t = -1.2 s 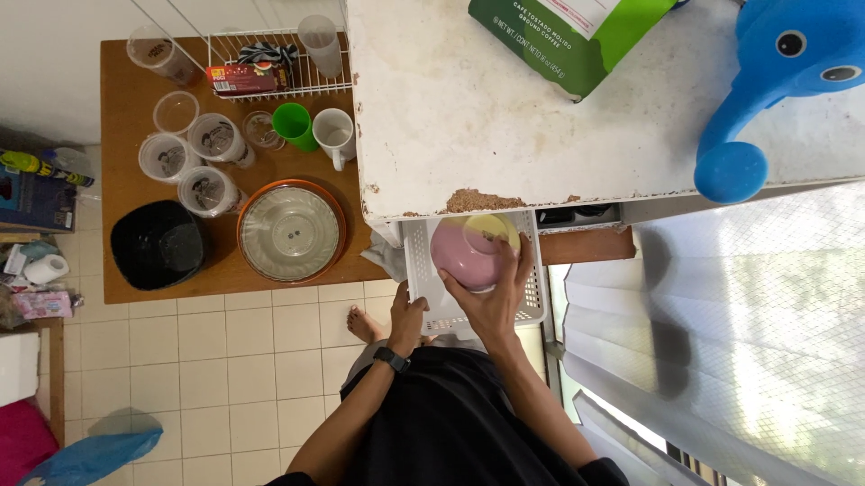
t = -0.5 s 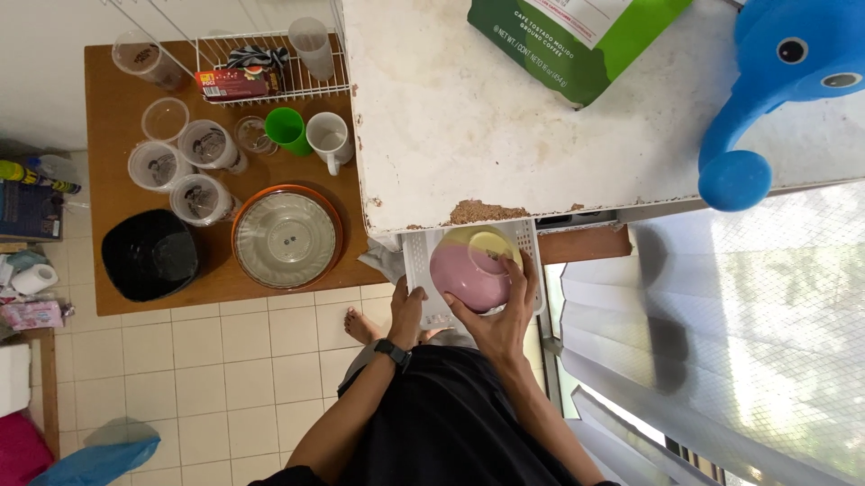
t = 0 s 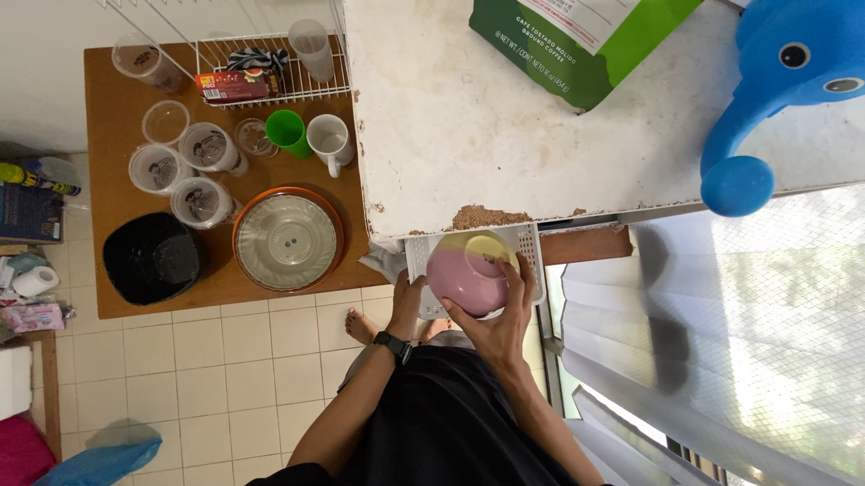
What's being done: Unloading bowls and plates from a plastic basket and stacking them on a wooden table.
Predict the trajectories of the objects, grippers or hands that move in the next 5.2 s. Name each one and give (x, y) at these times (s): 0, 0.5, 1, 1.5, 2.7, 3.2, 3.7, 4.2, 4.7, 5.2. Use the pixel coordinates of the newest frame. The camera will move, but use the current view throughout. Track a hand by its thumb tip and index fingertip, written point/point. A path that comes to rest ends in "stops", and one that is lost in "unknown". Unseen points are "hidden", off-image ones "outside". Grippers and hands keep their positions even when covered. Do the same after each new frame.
pink and yellow bowl: (472, 273) (468, 277) (446, 306) (336, 323) (284, 251) (281, 245) (275, 243) (274, 241) (274, 241) (259, 239)
stack of glass and orange plates: (288, 239) (288, 239) (288, 239) (288, 239) (288, 239) (288, 239) (288, 239) (288, 239) (279, 237) (264, 236)
left hand: (431, 276)/(422, 264) (435, 268)/(422, 257) (403, 296)/(383, 264) (305, 326)/(303, 295) (255, 261)/(263, 273) (254, 261)/(264, 266) (243, 257)/(245, 253) (253, 274)/(241, 261) (253, 274)/(240, 268) (235, 263)/(221, 260)
right hand: (443, 301)/(501, 262) (438, 307)/(498, 266) (428, 347)/(482, 289) (333, 338)/(359, 292) (312, 249)/(313, 234) (305, 240)/(308, 232) (302, 247)/(311, 231) (292, 248)/(318, 242) (292, 250)/(317, 240) (284, 255)/(314, 241)

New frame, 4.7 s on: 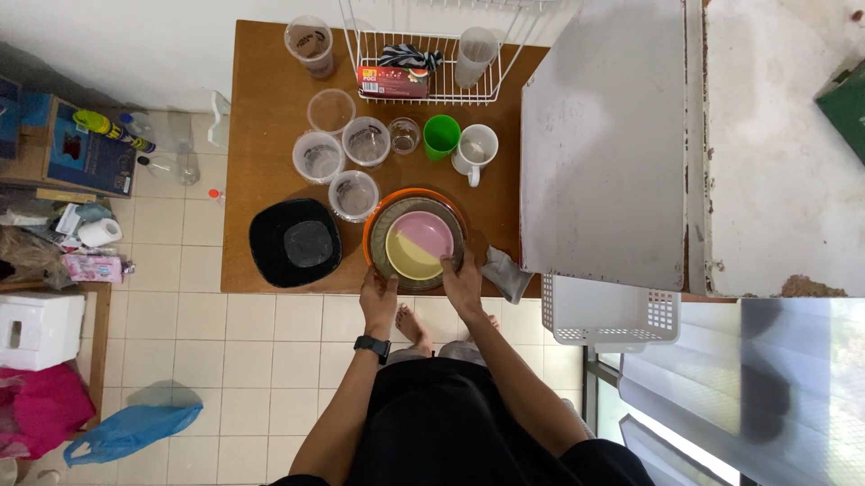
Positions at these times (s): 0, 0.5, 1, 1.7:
stack of glass and orange plates: (415, 239) (413, 238) (414, 238) (437, 240)
left hand: (394, 273)/(374, 263) (387, 263)/(363, 255) (388, 263)/(361, 252) (541, 325)/(542, 312)
right hand: (441, 257)/(457, 249) (437, 262)/(458, 250) (433, 263)/(456, 249) (607, 305)/(609, 296)

